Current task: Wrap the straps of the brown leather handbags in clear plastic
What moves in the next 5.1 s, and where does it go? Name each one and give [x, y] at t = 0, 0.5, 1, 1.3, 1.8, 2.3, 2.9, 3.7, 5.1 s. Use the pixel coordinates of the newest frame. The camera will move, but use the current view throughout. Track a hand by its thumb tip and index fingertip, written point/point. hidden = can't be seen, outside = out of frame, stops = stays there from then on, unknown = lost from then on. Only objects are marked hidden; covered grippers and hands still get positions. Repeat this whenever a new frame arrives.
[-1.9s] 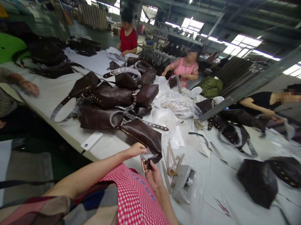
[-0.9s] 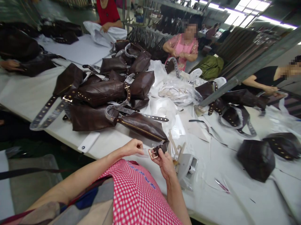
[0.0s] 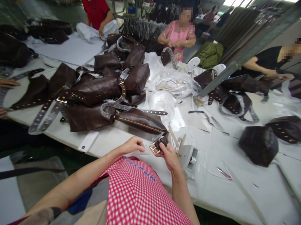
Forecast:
left hand: [145, 151]/[143, 151] [146, 153]/[145, 154] [148, 153]/[148, 155] [150, 150]/[148, 153] [151, 150]/[150, 152] [153, 150]/[152, 152] [153, 156]/[152, 155] [151, 157]/[149, 154] [150, 152]/[147, 154]
right hand: [160, 143]/[156, 144] [159, 144]/[156, 146] [159, 143]/[155, 146] [159, 143]/[156, 145] [159, 143]/[156, 144] [157, 144]/[155, 145] [161, 146]/[158, 146] [156, 149]/[158, 146] [154, 148]/[160, 143]

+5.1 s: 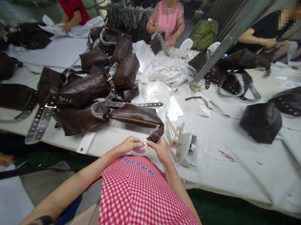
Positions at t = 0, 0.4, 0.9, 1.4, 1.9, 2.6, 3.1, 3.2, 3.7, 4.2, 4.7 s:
clear plastic strap sleeve: [140, 149] [138, 148] [145, 142] [146, 140] [145, 144] [145, 147] [146, 148] [146, 148] [145, 149] [144, 150] [142, 150]
left hand: [144, 146]/[142, 149] [142, 146]/[140, 147] [143, 141]/[142, 143] [143, 144]/[143, 145] [142, 144]/[141, 146] [143, 147]/[144, 150] [145, 148]/[145, 149] [145, 147]/[145, 149] [147, 149]/[146, 151] [148, 150]/[149, 149] [150, 146]/[148, 148]
right hand: [148, 141]/[154, 136] [150, 141]/[153, 136] [148, 145]/[151, 140] [148, 142]/[153, 139] [155, 141]/[156, 139] [154, 136]/[155, 135] [152, 137]/[154, 135] [152, 136]/[154, 135] [151, 135]/[153, 135] [150, 136]/[153, 135] [150, 137]/[151, 136]

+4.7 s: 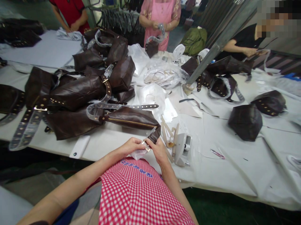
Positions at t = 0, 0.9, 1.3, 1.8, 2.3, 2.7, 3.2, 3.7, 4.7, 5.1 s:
clear plastic strap sleeve: [139, 153] [139, 153] [139, 153] [141, 152] [142, 153] [144, 150] [147, 149] [145, 152] stops
left hand: [147, 148]/[145, 150] [148, 148]/[146, 150] [148, 148]/[147, 146] [145, 153]/[144, 152] [147, 152]/[146, 152] [147, 152]/[148, 151] [148, 154]/[150, 152] [148, 155]/[151, 152] [149, 144]/[148, 147] [147, 143]/[145, 145]
right hand: [147, 139]/[148, 138] [151, 140]/[150, 140] [151, 139]/[149, 139] [152, 140]/[151, 138] [152, 140]/[150, 140] [152, 139]/[151, 141] [154, 140]/[151, 142] [152, 141]/[150, 143] [150, 140]/[149, 141] [149, 140]/[148, 141]

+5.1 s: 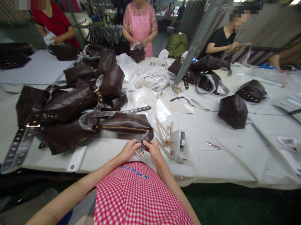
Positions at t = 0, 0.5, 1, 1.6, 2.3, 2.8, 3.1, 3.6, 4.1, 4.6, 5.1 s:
left hand: [142, 144]/[141, 146] [141, 147]/[139, 146] [141, 148]/[139, 148] [141, 154]/[141, 154] [143, 151]/[143, 151] [144, 148]/[143, 148] [145, 148]/[143, 147] [146, 148]/[145, 148] [145, 148]/[144, 146] [143, 151]/[145, 148] [142, 153]/[144, 148]
right hand: [143, 141]/[143, 142] [142, 145]/[141, 145] [144, 146]/[144, 149] [143, 144]/[144, 145] [143, 144]/[144, 146] [145, 142]/[145, 146] [149, 148]/[151, 149] [147, 148]/[149, 151] [150, 146]/[149, 149] [144, 150]/[145, 149] [145, 150]/[144, 151]

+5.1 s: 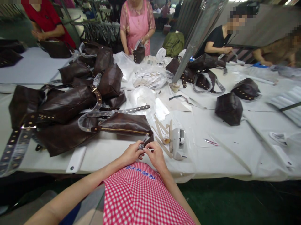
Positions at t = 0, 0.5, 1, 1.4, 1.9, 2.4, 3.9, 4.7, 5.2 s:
clear plastic strap sleeve: [142, 147] [141, 147] [141, 149] [141, 151] [141, 151] [144, 150] [144, 151] stops
left hand: [143, 151]/[145, 146] [144, 151]/[145, 146] [145, 149]/[145, 145] [145, 146]/[144, 147] [146, 146]/[143, 146] [148, 144]/[143, 145] stops
right hand: [145, 148]/[145, 150] [147, 147]/[147, 148] [151, 142]/[149, 143] [146, 143]/[147, 144] [146, 143]/[147, 144] [151, 148]/[153, 150] [153, 148]/[152, 151] [151, 153]/[150, 155] [152, 151]/[150, 152]

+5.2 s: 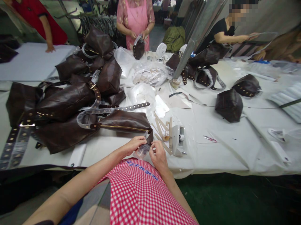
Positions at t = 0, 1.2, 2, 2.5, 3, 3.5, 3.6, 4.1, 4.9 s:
clear plastic strap sleeve: [142, 150] [141, 151] [142, 151] [141, 148] [139, 151] [142, 156] [143, 157] [141, 152] [139, 155]
left hand: [148, 143]/[145, 145] [147, 143]/[147, 144] [146, 145]/[146, 149] [143, 139]/[143, 141] [142, 145]/[140, 149] [145, 151]/[145, 156] [146, 154]/[146, 158] [145, 148]/[145, 151] [142, 159]/[140, 159]
right hand: [152, 148]/[150, 149] [150, 147]/[154, 147] [149, 149]/[152, 149] [148, 146]/[152, 147] [145, 146]/[149, 146] [148, 144]/[149, 145] [148, 145]/[150, 146] [147, 142]/[148, 143] [146, 142]/[147, 142]

